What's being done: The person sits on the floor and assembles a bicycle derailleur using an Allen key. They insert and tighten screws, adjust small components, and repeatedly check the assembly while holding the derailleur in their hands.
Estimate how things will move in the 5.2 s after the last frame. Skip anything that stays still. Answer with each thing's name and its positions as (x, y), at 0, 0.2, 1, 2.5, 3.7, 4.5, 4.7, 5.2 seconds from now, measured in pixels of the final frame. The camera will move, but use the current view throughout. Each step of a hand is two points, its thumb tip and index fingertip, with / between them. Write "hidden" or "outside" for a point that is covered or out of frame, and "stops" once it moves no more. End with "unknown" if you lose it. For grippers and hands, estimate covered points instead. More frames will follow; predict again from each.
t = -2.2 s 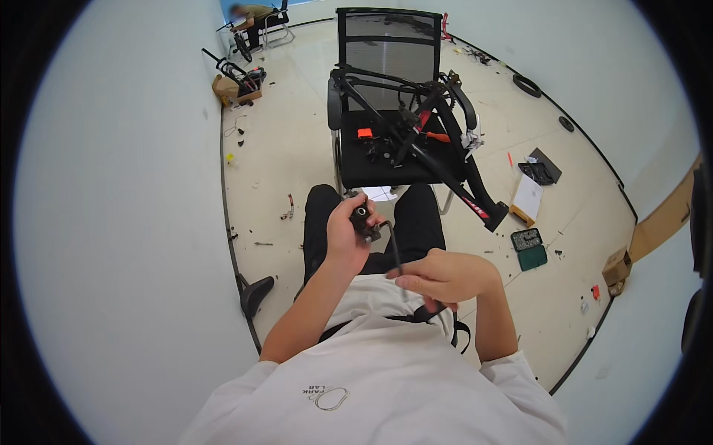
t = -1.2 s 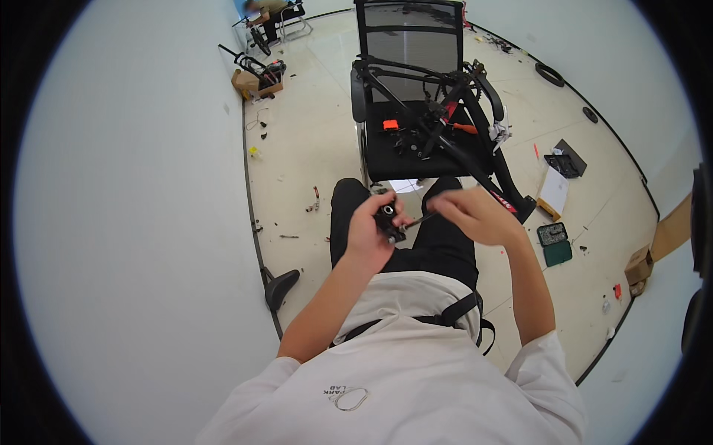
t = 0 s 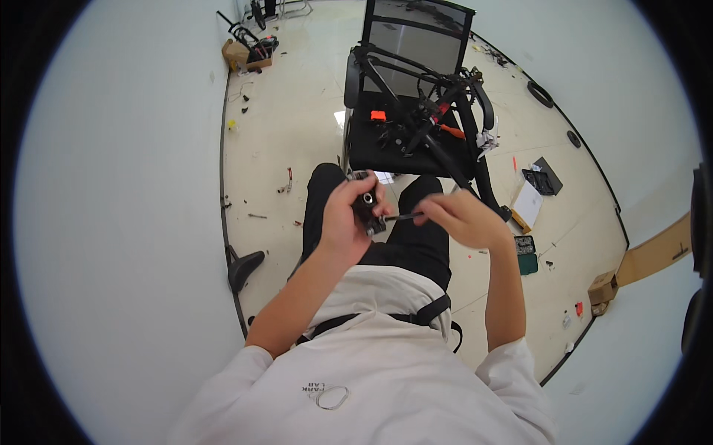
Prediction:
black Allen key: (404, 216) (394, 254) hidden (404, 206) (388, 238) (388, 228) (390, 225) (399, 208)
black brake caliper with mounting bracket: (369, 206) (372, 208) (373, 198) (376, 212) (367, 209) (371, 223) (373, 224) (367, 213)
left hand: (367, 178)/(372, 179) (370, 181)/(374, 183) (381, 198)/(384, 202) (375, 186)/(377, 189) (367, 185)/(369, 187) (382, 196)/(386, 213) (388, 194)/(394, 207) (367, 178)/(387, 195)
right hand: (425, 209)/(418, 211) (400, 302)/(387, 287) (366, 219)/(347, 180) (414, 167)/(400, 155) (391, 279)/(373, 274) (401, 235)/(398, 201) (405, 221)/(410, 197) (417, 216)/(421, 184)

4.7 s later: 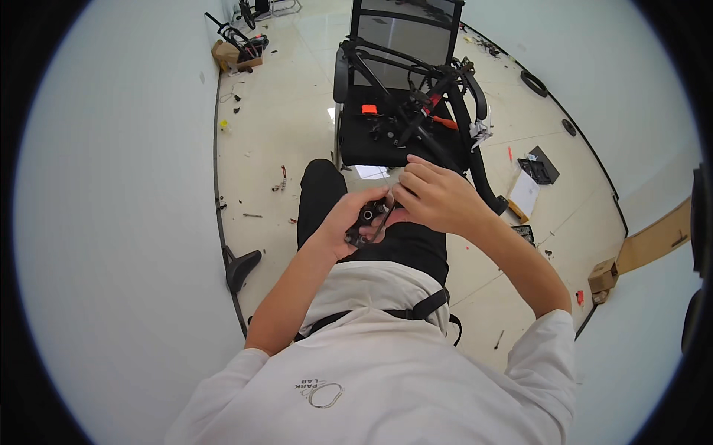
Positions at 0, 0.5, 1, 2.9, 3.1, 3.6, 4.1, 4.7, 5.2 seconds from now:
black Allen key: (383, 220) (390, 203) (387, 196) (385, 223) (387, 212) (390, 196) (394, 158) (358, 135) (373, 125)
black brake caliper with mounting bracket: (365, 219) (358, 209) (350, 209) (361, 223) (347, 214) (380, 226) (363, 173) (367, 134) (403, 124)
left hand: (380, 188)/(386, 201) (358, 173)/(378, 190) (346, 170)/(373, 188) (373, 186)/(380, 201) (355, 179)/(361, 192) (379, 198)/(382, 203) (369, 153)/(370, 160) (377, 121)/(368, 121) (392, 123)/(383, 116)
right hand: (399, 216)/(402, 190) (409, 210)/(412, 177) (499, 411)/(552, 428) (379, 242)/(390, 208) (363, 222)/(372, 202) (386, 199)/(380, 211) (392, 160)/(388, 174) (358, 133)/(361, 141) (369, 122)/(371, 126)

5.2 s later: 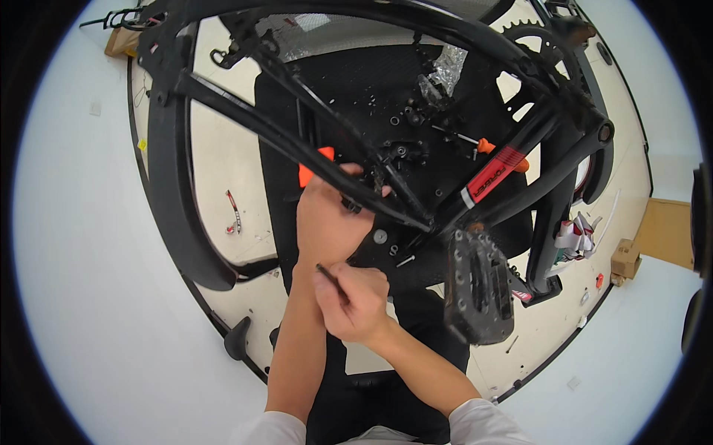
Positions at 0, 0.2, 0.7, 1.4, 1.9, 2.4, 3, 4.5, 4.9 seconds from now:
black Allen key: (332, 281) (325, 280) (316, 265) (301, 249) (294, 276) (346, 266) (368, 232) (347, 243) (375, 228)
black brake caliper with mounting bracket: (402, 152) (402, 152) (402, 152) (342, 180) (336, 197) (336, 197) (336, 197) (344, 171) (342, 206)
black brake caliper body: (348, 243) (348, 243) (348, 243) (348, 243) (348, 243) (319, 236) (309, 234) (366, 269) hidden
left hand: (379, 192)/(356, 171) (370, 194)/(365, 169) (380, 163)/(373, 151) (350, 177)/(335, 172) (332, 236)/(323, 224) (334, 257)/(320, 230) (283, 220)/(322, 219) (341, 186)/(332, 158) (344, 217)/(328, 194)
right hand: (320, 275)/(327, 286) (317, 271)/(328, 287) (305, 263)/(319, 279) (289, 250)/(299, 268) (277, 288)/(286, 286) (316, 262)/(327, 278) (327, 247)/(336, 227) (353, 271)/(363, 261) (372, 238)/(374, 230)

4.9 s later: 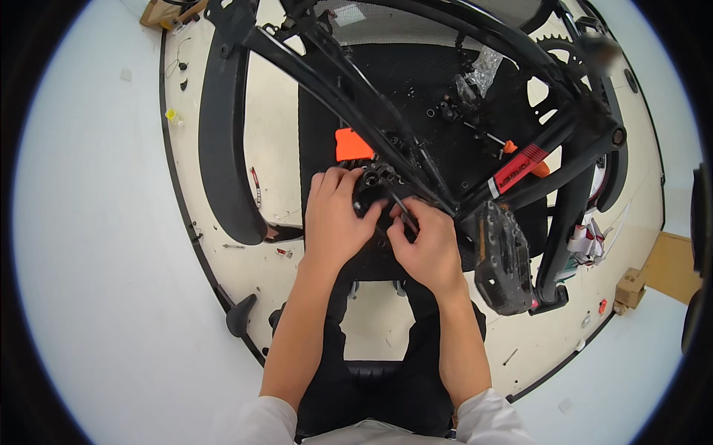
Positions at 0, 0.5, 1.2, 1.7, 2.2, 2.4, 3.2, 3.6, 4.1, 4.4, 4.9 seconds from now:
black Allen key: (403, 210) (398, 205) (349, 241) (346, 352) (320, 305) (312, 290) (318, 251) (321, 231) (364, 214) (371, 217) (402, 203)
black brake caliper with mounting bracket: (373, 187) (365, 197) (332, 269) (364, 365) (321, 316) (323, 304) (376, 233) (381, 217) (364, 231) (395, 218) (392, 186)
small black caliper lever arm: (449, 110) (449, 110) (449, 110) (449, 110) (448, 105) (448, 103) (332, 235) (349, 224) (336, 225) (347, 215) (378, 222)
left hand: (374, 198)/(361, 174) (350, 194)/(364, 183) (383, 113)/(381, 85) (402, 203)/(435, 184) (441, 115)/(445, 110) (439, 110)/(440, 105) (324, 240)/(316, 225) (343, 237)/(336, 217) (340, 228)/(337, 214) (351, 220)/(344, 204) (368, 231)/(366, 217)
right hand: (399, 220)/(401, 212) (371, 214)/(376, 193) (341, 292)/(330, 247) (387, 377)/(346, 358) (338, 333)/(308, 306) (339, 323)/(318, 292) (394, 231)/(361, 222) (396, 211)/(369, 198) (352, 237)/(363, 227) (385, 223)/(396, 195) (382, 216)/(382, 207)

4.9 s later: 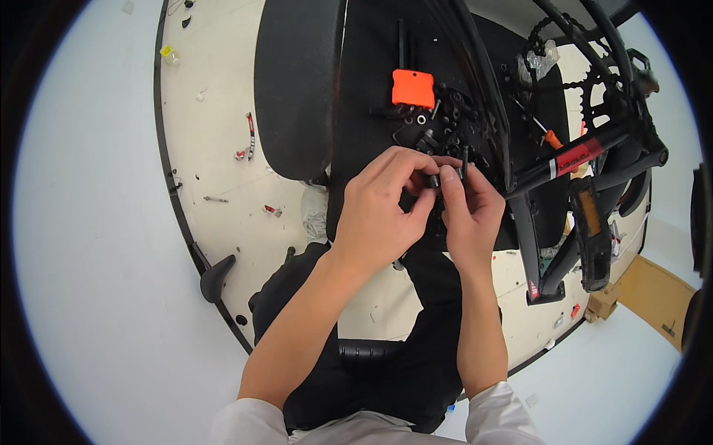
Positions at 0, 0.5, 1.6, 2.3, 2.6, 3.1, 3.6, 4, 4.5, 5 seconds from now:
black Allen key: (465, 164) hidden (504, 199) (504, 203) (501, 201) (496, 206) (497, 194) (497, 197) (499, 202) (477, 190)
black brake caliper with mounting bracket: (443, 136) (443, 136) (443, 136) (443, 136) (443, 136) (443, 136) (443, 136) (443, 136) (449, 152) (423, 157)
black brake caliper body: hidden (458, 214) (436, 188) (440, 187) (440, 185) (428, 170) (424, 179) (425, 196) (452, 199) hidden
small black caliper lever arm: (436, 179) (530, 229) (461, 200) (464, 201) (464, 197) (468, 195) (469, 186) (469, 187) (479, 197) (442, 178)
left hand: (423, 187)/(429, 171) (451, 231)/(449, 192) (443, 179)/(450, 163) (446, 187)/(457, 166) (448, 180)/(457, 164) (443, 180)/(436, 142) (422, 191)/(436, 158) (429, 212)/(435, 182) (445, 169)/(445, 132) (420, 169)/(422, 136)
right hand: (441, 174)/(438, 163) (546, 238)/(543, 217) (465, 205)/(470, 180) (472, 206)/(471, 182) (470, 201)/(467, 171) (458, 207)/(467, 186) (466, 194)/(464, 173) (471, 195)/(472, 176) (475, 206)/(480, 184) (452, 191)/(457, 168)

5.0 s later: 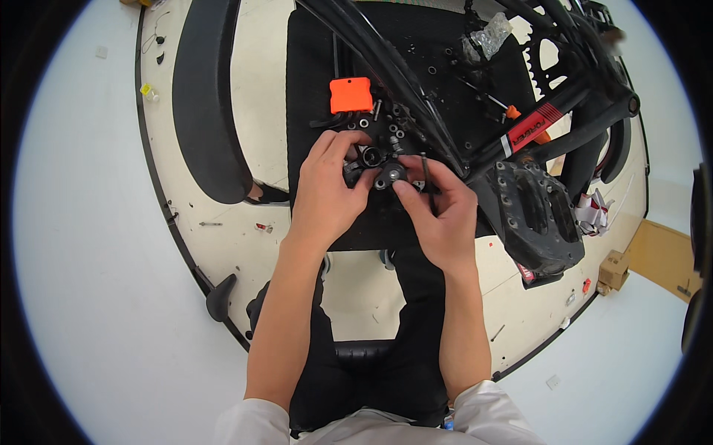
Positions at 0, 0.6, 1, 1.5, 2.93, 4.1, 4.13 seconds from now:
black Allen key: (427, 181) (402, 172) (406, 176) (422, 174) (423, 175) (441, 173) (440, 174)
black brake caliper with mounting bracket: (369, 159) (349, 163) (353, 160) (362, 157) (370, 137) (397, 197) (398, 197)
small black caliper lever arm: (390, 176) (366, 170) (367, 171) (397, 175) (397, 176) (412, 191) (413, 191)
left hand: (370, 170)/(364, 138) (348, 178)/(348, 145) (346, 177)/(344, 157) (359, 161)/(360, 151) (361, 133)/(360, 120) (374, 183)/(387, 170) (374, 183)/(391, 171)
right hand: (401, 187)/(403, 163) (384, 169)/(384, 157) (385, 174)/(390, 167) (390, 182)/(406, 161) (389, 182)/(402, 174) (425, 183)/(398, 165) (423, 185)/(396, 167)

